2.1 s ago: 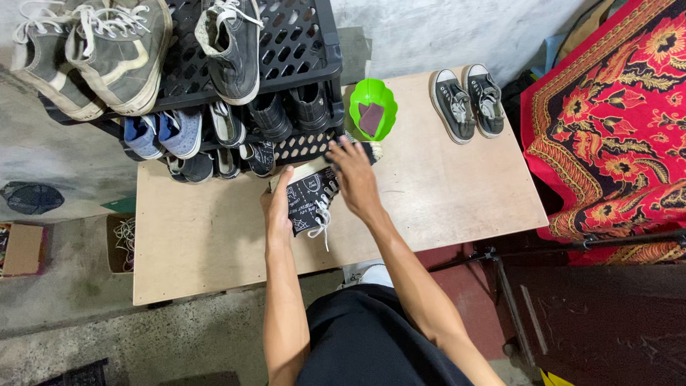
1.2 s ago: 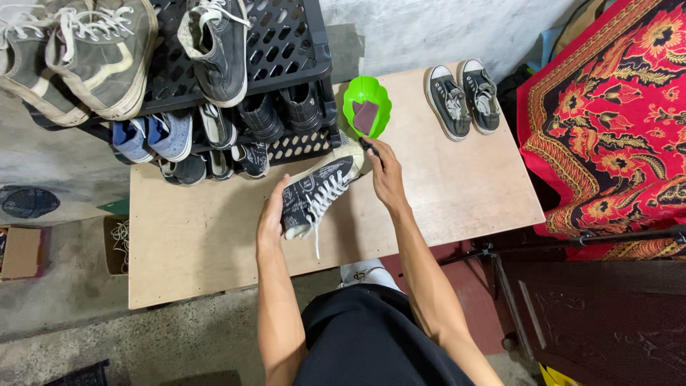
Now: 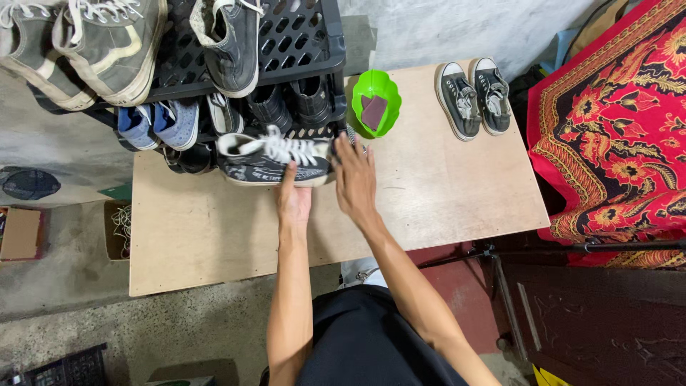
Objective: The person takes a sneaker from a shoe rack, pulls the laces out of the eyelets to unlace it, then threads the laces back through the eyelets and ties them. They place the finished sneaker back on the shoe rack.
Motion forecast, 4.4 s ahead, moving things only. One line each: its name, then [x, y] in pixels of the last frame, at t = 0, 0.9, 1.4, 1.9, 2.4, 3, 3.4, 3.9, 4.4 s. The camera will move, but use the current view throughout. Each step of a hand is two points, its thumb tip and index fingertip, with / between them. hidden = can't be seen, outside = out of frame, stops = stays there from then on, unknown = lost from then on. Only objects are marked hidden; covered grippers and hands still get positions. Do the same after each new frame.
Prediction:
black high-top sneaker with white lettering: [279, 161] [297, 162] [302, 162] [299, 165] [301, 166] [308, 169] [297, 170] [306, 170] [312, 170]
small black cloth: [334, 159] [351, 157] [355, 166] [356, 173] [358, 172] [367, 160] [356, 161] [363, 158] [370, 156]
left hand: [295, 165]/[282, 148] [314, 168]/[296, 148] [323, 167]/[310, 148] [320, 171]/[301, 148] [323, 172]/[305, 149] [331, 177]/[312, 153] [320, 178]/[301, 155] [330, 177]/[312, 155] [334, 175]/[316, 152]
right hand: [337, 161]/[338, 139] [355, 165]/[355, 142] [359, 178]/[360, 155] [358, 190]/[356, 167] [362, 187]/[359, 166] [369, 167]/[370, 150] [360, 172]/[358, 155] [368, 164]/[367, 148] [375, 163]/[372, 149]

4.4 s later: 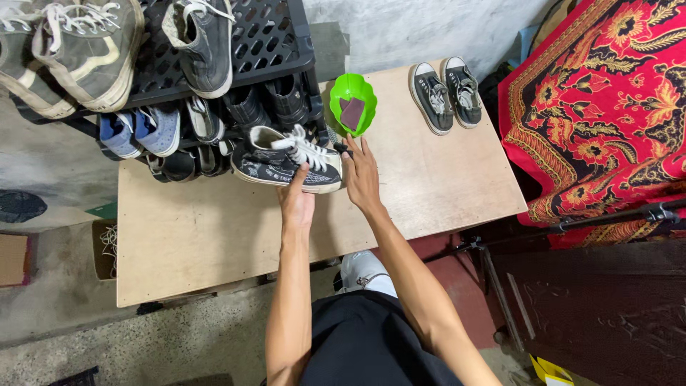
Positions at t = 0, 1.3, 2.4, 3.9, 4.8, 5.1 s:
black high-top sneaker with white lettering: [286, 164] [336, 172] [374, 180] [269, 161] [279, 151] [279, 151]
small black cloth: [342, 148] [394, 161] [420, 188] hidden [391, 154] [450, 147]
left hand: [308, 167]/[290, 147] [360, 177]/[339, 158] [381, 200]/[347, 187] [282, 191]/[273, 175] [372, 168]/[373, 160] [427, 153]/[428, 145]
right hand: [347, 154]/[344, 141] [403, 172]/[396, 155] [391, 165]/[403, 158] [273, 164]/[273, 152] [384, 156]/[388, 146] [444, 151]/[447, 136]

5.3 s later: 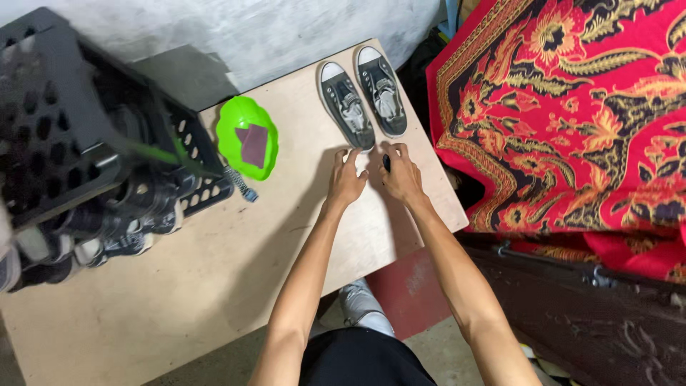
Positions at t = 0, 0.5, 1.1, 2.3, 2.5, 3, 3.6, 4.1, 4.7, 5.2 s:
black low-top sneaker with white toe cap: [345, 105] [344, 127] [329, 175] [250, 268] [257, 266] [264, 263] [269, 261] [264, 264] [260, 280] [260, 280]
black low-top sneaker with white toe cap: [381, 91] [378, 113] [365, 170] [331, 232] stops
small black cloth: [386, 163] [373, 187] [358, 215] hidden hidden hidden [253, 275] [260, 274] [246, 282] [310, 237]
white shoelace: [353, 114] [351, 138] [329, 189] [243, 262] [251, 259] [254, 247] [260, 239] [255, 245] [234, 220] [281, 217]
left hand: [365, 171]/[359, 145] [375, 171]/[353, 147] [335, 224]/[323, 207] [218, 249]/[229, 236] [235, 241]/[242, 234] [256, 255]/[256, 244] [262, 250]/[262, 243] [256, 254]/[253, 247] [217, 238]/[218, 235] [234, 223]/[242, 224]
right hand: [381, 168]/[385, 144] [397, 163]/[394, 141] [363, 216]/[359, 193] [256, 297]/[272, 255] [258, 292]/[280, 256] [268, 273]/[285, 240] [271, 263]/[265, 249] [268, 262]/[264, 239] [256, 250]/[254, 253] [320, 223]/[318, 214]

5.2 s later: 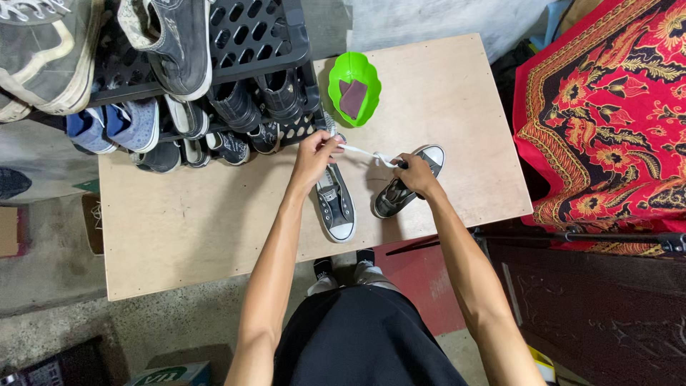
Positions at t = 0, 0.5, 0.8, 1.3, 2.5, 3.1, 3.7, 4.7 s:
black low-top sneaker with white toe cap: [334, 200] [334, 200] [334, 200] [334, 200] [332, 193] [326, 181] [322, 186] [315, 189]
small black cloth: [401, 164] [387, 160] [383, 158] stops
white shoelace: [367, 153] [340, 161] [347, 162] [351, 153] [357, 167] stops
left hand: [336, 139]/[341, 143] [328, 145]/[331, 143] [342, 157]/[346, 153] [334, 160]/[334, 158] [334, 202]/[327, 184] [323, 190]/[320, 181] [339, 207]/[334, 200] [314, 213]/[314, 210]
right hand: [395, 171]/[393, 165] [386, 156]/[383, 142] [381, 152]/[383, 132] [372, 150]/[365, 152] [364, 174]/[359, 176] [353, 200]/[350, 195] [347, 202]/[347, 202] [329, 217]/[327, 207]

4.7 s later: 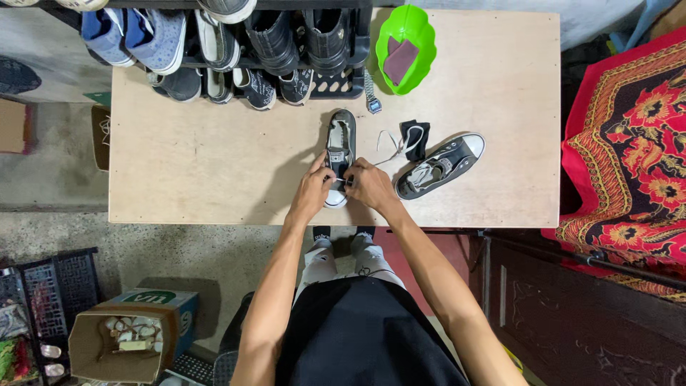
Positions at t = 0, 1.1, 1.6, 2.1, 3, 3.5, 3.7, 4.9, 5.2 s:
white shoelace: [394, 145] [389, 147] [388, 148] [391, 148] [388, 146] [390, 146] [393, 147] [304, 171] [302, 175]
left hand: [333, 181]/[333, 177] [333, 169]/[334, 168] [327, 175]/[324, 168] [332, 183]/[326, 178] [319, 184]/[322, 179] [317, 182]/[319, 180] [308, 180]/[309, 179] [270, 161]/[270, 159] [257, 169]/[248, 158]
right hand: [347, 189]/[347, 178] [354, 181]/[353, 177] [331, 179]/[333, 176] [344, 182]/[343, 177] [332, 183]/[334, 180] [335, 191]/[334, 176] [339, 188]/[338, 178] [331, 194]/[334, 182] [346, 177]/[342, 169]

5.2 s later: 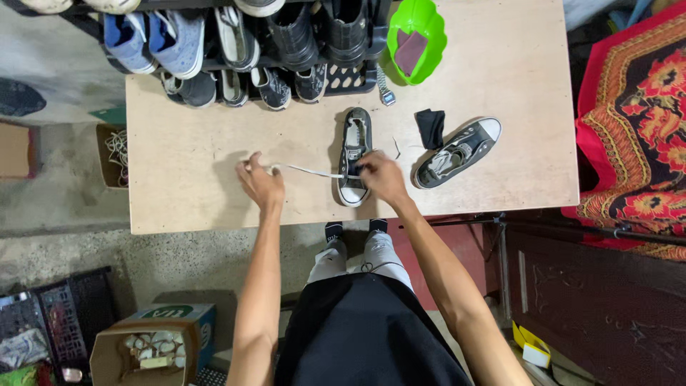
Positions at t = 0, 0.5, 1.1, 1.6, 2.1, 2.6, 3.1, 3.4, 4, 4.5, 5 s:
white shoelace: [319, 174] [355, 177] [356, 174] [344, 173] [347, 175] [347, 176] [350, 177] [351, 174] [333, 166] [331, 162] [302, 166]
left hand: [274, 170]/[265, 160] [336, 168]/[334, 170] [328, 154]/[333, 156] [326, 159]/[329, 169] [283, 127]/[296, 134] [302, 125]/[313, 125] [336, 131]/[346, 130] [334, 158]/[322, 161] [337, 171]/[327, 172] [335, 169]/[327, 171] [262, 159]/[259, 158]
right hand: [365, 172]/[361, 165] [378, 166]/[388, 160] [397, 142]/[388, 138] [364, 170]/[358, 168] [394, 157]/[382, 150] [398, 144]/[392, 137] [390, 121]/[385, 121] [372, 153]/[367, 152] [349, 172]/[350, 167] [346, 173]/[348, 169] [351, 178]/[351, 159]

